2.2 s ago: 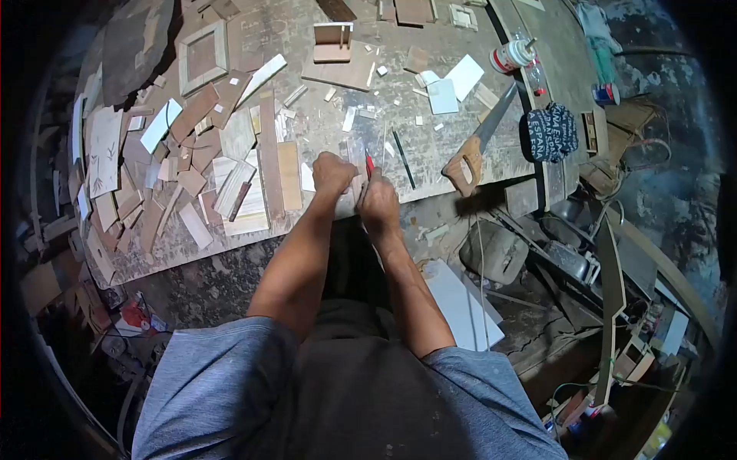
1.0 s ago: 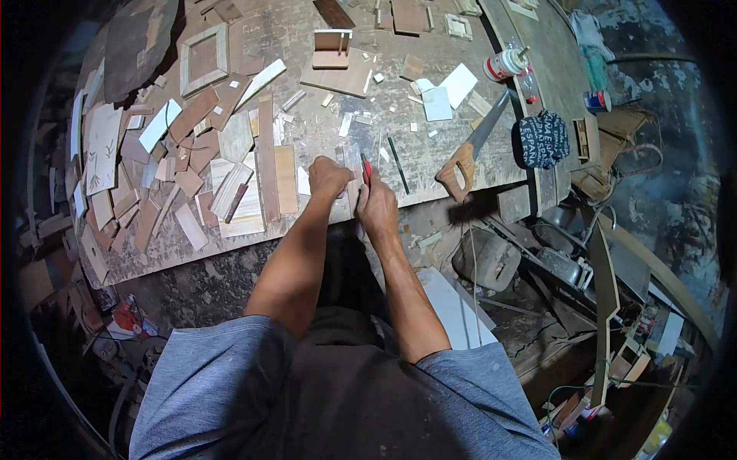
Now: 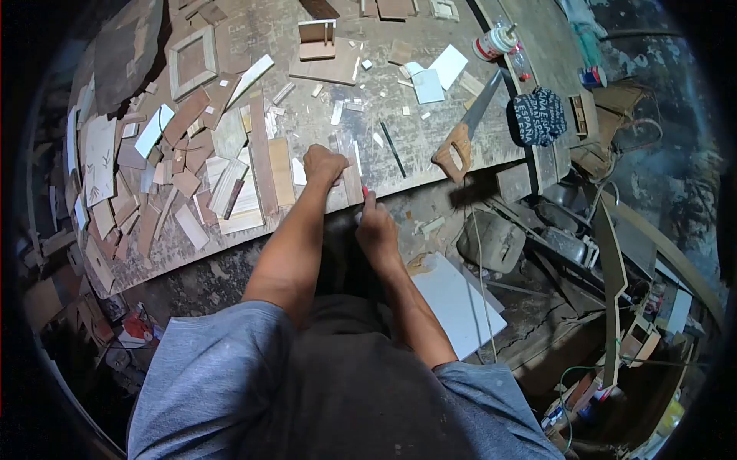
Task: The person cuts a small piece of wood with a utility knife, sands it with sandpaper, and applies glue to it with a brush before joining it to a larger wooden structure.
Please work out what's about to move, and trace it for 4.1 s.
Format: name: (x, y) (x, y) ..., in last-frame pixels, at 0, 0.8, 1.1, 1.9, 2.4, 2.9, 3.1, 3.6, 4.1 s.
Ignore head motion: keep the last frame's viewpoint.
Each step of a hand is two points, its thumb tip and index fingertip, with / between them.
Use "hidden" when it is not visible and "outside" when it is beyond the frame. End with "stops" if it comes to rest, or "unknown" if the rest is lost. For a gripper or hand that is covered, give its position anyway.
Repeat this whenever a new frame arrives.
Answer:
red utility knife: (365, 193) (356, 149) (358, 163) (362, 159) (359, 170) (370, 178) (360, 158) (355, 159) (357, 169)
right hand: (364, 212)/(372, 198) (361, 168)/(363, 146) (361, 184)/(365, 160) (365, 177)/(370, 155) (361, 187)/(366, 169) (374, 191)/(379, 169) (363, 174)/(368, 153) (359, 174)/(363, 149) (366, 186)/(367, 167)

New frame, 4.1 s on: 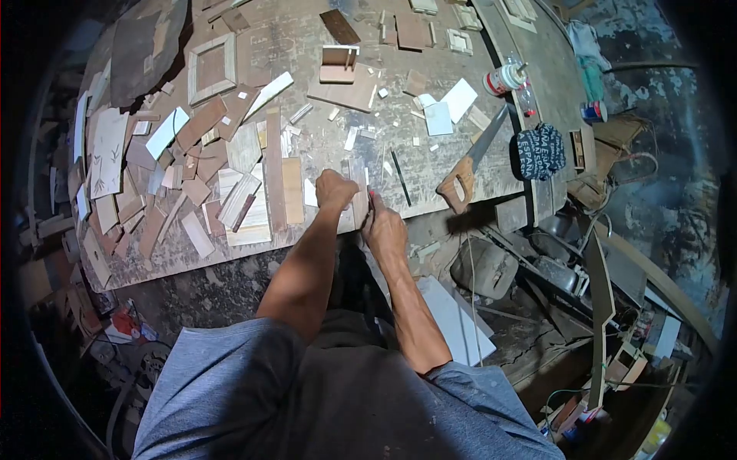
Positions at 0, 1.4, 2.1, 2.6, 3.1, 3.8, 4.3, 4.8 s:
red utility knife: (371, 198) (372, 219) (389, 168) stops
small pale wood piece: (363, 207) (363, 210) (354, 195) (347, 182) (403, 236) (423, 248) (379, 229) (419, 211)
flat brown wooden guide strip: (358, 202) (357, 206) (355, 178) (326, 182) hidden hidden hidden hidden
left hand: (354, 188)/(347, 191) (353, 185)/(342, 187) (363, 192)/(343, 182) (335, 192)/(315, 181) (400, 220)/(402, 221) (426, 229)/(433, 229) (383, 219)/(389, 210) (404, 232)/(422, 196)
right hand: (375, 213)/(377, 195) (372, 239)/(378, 216) (386, 176)/(391, 174) (348, 192)/(358, 187) (402, 240)/(397, 240) (437, 231)/(425, 237) (386, 230)/(383, 226) (426, 220)/(423, 213)

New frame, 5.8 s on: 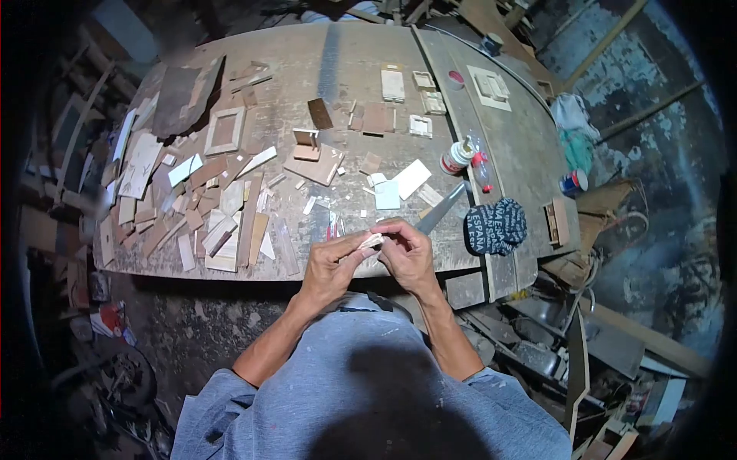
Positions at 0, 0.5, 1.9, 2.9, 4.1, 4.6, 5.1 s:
red utility knife: (332, 229) (332, 229) (332, 229) (332, 229) (317, 272) (345, 269) (303, 245)
small pale wood piece: (371, 243) (359, 239) (266, 231) (282, 244) (316, 234) (307, 231) (307, 231)
left hand: (366, 253)/(371, 231) (360, 253)/(357, 230) (263, 234)/(271, 218) (282, 237)/(289, 228) (305, 229)/(317, 228) (298, 229)/(307, 224) (301, 229)/(310, 226)
right hand: (377, 244)/(372, 230) (367, 242)/(365, 226) (269, 243)/(270, 225) (317, 256)/(320, 252) (379, 303)/(352, 205) (341, 273)/(354, 267) (306, 254)/(309, 252)

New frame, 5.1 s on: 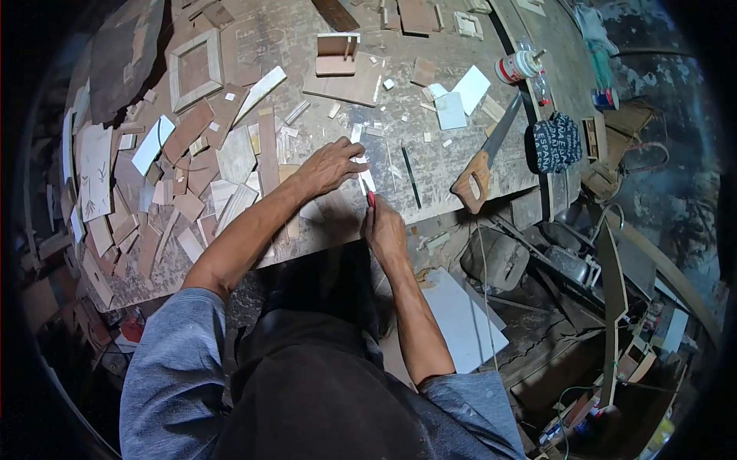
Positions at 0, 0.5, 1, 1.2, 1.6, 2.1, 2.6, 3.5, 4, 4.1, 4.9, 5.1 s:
red utility knife: (371, 199) (366, 190) (372, 207) (376, 212) (369, 190) (365, 186) (364, 186) (394, 222) (408, 204) (407, 199) (390, 196) (381, 211)
small pale wood piece: (364, 175) (363, 173) (364, 177) (364, 177) (363, 176) (362, 174) (363, 175) (365, 177) (376, 193) (378, 197) (359, 196) (346, 189)
thin pale wood sliver: hidden hidden hidden hidden hidden hidden hidden hidden (384, 200) (386, 203) (376, 179) (376, 179)
left hand: (356, 175)/(366, 168) (367, 170)/(354, 131) (367, 173)/(359, 125) (368, 171)/(359, 124) (364, 157)/(357, 126) (362, 159)/(358, 127) (363, 164)/(359, 126) (363, 162)/(364, 139) (373, 197)/(375, 190) (376, 201)/(377, 196) (362, 198)/(357, 177) (355, 196)/(354, 185)
right hand: (373, 208)/(375, 204) (365, 206)/(370, 203) (373, 221)/(376, 215) (381, 224)/(383, 219) (370, 200)/(375, 200) (369, 204)/(372, 199) (366, 201)/(372, 198) (393, 231)/(400, 234) (395, 204)/(392, 206) (392, 198)/(389, 199) (395, 204)/(382, 197) (382, 220)/(382, 203)

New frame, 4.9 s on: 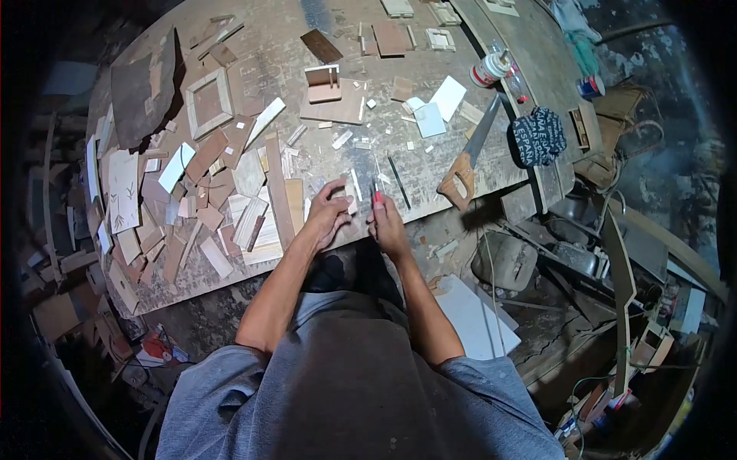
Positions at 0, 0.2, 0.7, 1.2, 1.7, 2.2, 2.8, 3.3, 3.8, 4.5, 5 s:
red utility knife: (377, 198) (371, 212) (357, 209) (353, 204) (352, 205) (350, 201) (352, 203) (372, 233) (405, 223) (411, 154) (425, 161)
small pale wood piece: (350, 199) (341, 195) (340, 193) (338, 188) (337, 186) (336, 186) (336, 185) (335, 197) (330, 211) (372, 192) (360, 206)
left hand: (351, 199)/(348, 184) (347, 200)/(347, 192) (339, 195)/(345, 187) (340, 190)/(342, 187) (341, 190)/(338, 189) (342, 188)/(337, 188) (342, 191)/(337, 191) (337, 212)/(339, 172) (324, 218)/(349, 185) (370, 177)/(384, 181) (355, 197)/(367, 204)
right hand: (379, 203)/(370, 199) (371, 218)/(371, 205) (358, 219)/(361, 211) (355, 217)/(360, 205) (356, 222)/(358, 211) (353, 216)/(356, 203) (353, 217)/(356, 211) (374, 220)/(365, 222) (410, 215)/(397, 220) (410, 161)/(415, 150) (356, 187)/(356, 191)

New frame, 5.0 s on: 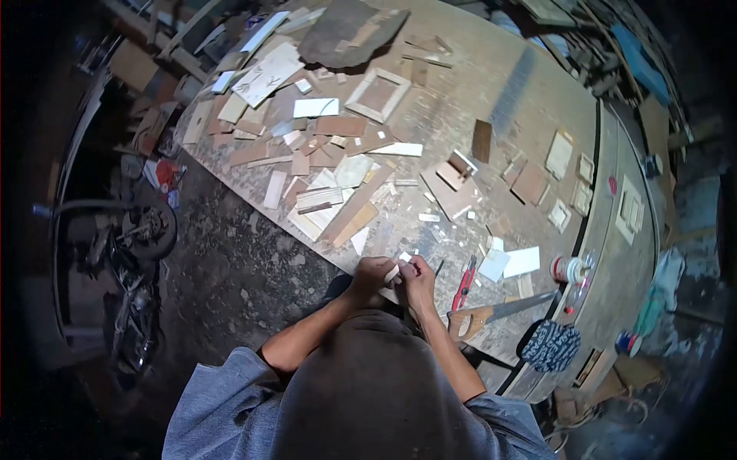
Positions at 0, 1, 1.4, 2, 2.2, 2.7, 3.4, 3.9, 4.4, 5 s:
small pale wood piece: (394, 271) (297, 190) (287, 187) (313, 173) (319, 187) (308, 194) (297, 201) (266, 206) (251, 207) (274, 184)
maroon sandpaper block: (314, 208) (306, 187) (306, 178) (319, 183) (331, 188) (328, 191) (296, 185) (272, 187) (286, 181) (287, 188)
left hand: (397, 264)/(399, 276) (290, 178)/(305, 170) (279, 171)/(301, 156) (292, 178)/(317, 155) (303, 180)/(332, 161) (299, 183)/(326, 159) (265, 176)/(296, 147) (236, 174)/(271, 159) (250, 168)/(287, 150) (258, 177)/(291, 167)
right hand: (405, 259)/(401, 260) (291, 201)/(301, 195) (281, 196)/(291, 198) (304, 176)/(316, 182) (311, 194)/(324, 201) (301, 202)/(312, 210) (288, 219)/(294, 220) (261, 218)/(279, 201) (247, 216)/(260, 199) (267, 196)/(282, 176)

